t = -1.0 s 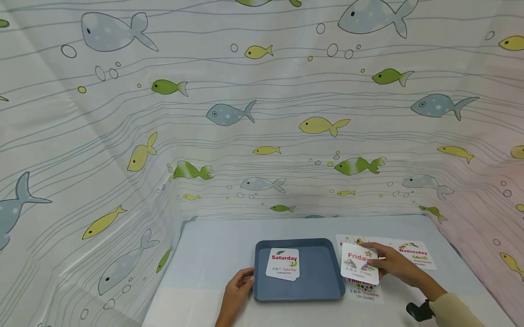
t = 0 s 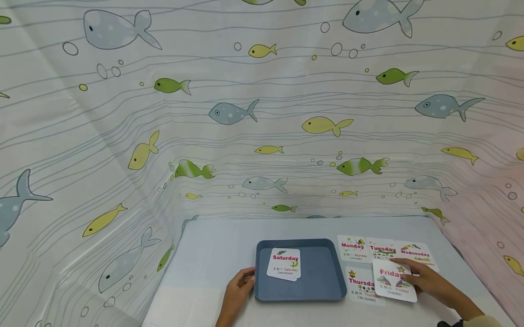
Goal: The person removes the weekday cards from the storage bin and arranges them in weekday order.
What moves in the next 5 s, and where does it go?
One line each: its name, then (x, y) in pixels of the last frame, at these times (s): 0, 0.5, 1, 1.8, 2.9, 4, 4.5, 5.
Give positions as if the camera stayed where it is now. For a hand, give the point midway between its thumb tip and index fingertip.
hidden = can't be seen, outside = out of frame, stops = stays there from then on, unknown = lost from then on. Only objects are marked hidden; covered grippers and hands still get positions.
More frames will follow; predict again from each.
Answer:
Friday flashcard: (395, 281) (401, 286) stops
right hand: (393, 271) (397, 275) (395, 278) (397, 281) (406, 282) (405, 285) (391, 273) (371, 264)

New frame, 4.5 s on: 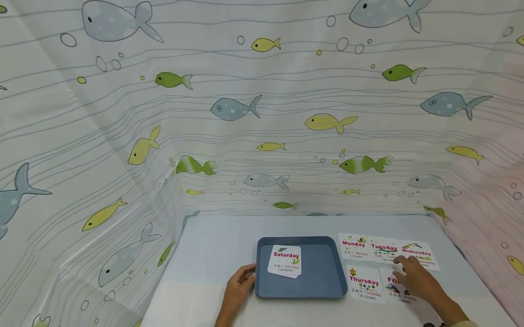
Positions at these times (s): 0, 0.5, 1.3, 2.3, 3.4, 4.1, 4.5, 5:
right hand: (392, 272) (372, 263) (334, 251) (308, 250) (293, 254) (289, 261) stops

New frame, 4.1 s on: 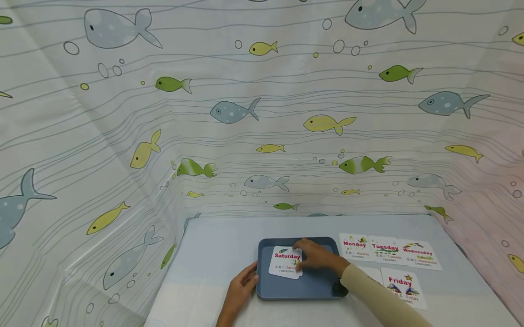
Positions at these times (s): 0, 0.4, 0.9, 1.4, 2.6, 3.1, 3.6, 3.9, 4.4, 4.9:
Saturday flashcard: (287, 261) (287, 261) (286, 261) (286, 261) (287, 259) (288, 256) (289, 255) (290, 255) (295, 255) (307, 254)
right hand: (290, 262) (289, 264) (288, 264) (287, 263) (288, 260) (291, 250) (290, 249) (292, 247) (296, 247) (308, 245)

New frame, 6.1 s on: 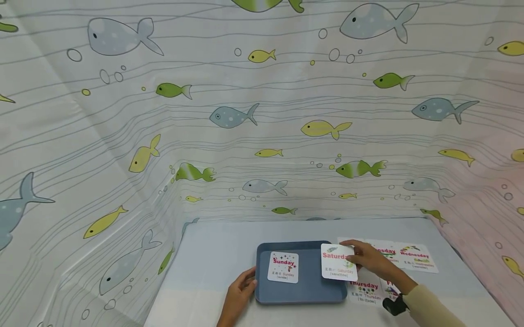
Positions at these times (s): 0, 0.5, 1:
Saturday flashcard: (339, 262) (357, 267) (375, 272)
right hand: (339, 251) (357, 256) (377, 261)

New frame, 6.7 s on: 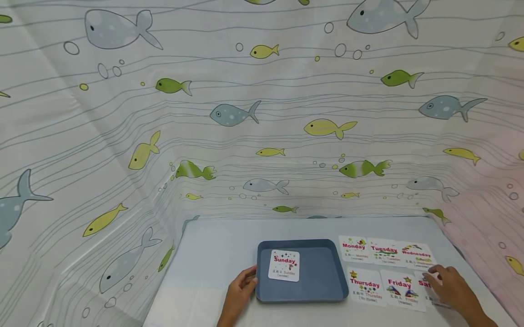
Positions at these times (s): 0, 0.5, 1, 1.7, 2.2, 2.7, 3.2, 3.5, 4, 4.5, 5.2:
right hand: (427, 280) (402, 267) (379, 259) (350, 251) (332, 249) (316, 249) (304, 251) (301, 253) (293, 254) (288, 258) (285, 264)

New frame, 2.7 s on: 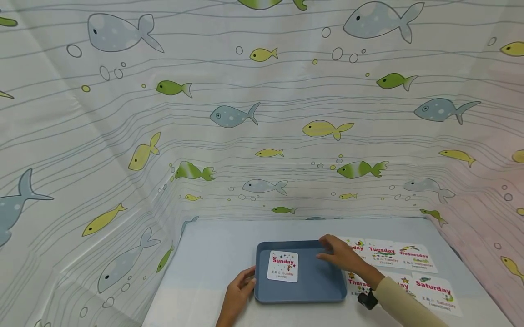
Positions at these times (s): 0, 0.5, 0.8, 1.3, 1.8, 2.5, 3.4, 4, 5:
right hand: (314, 249) (303, 252) (299, 254) (292, 255) (287, 258) (284, 265) (284, 267) (283, 263) (282, 257)

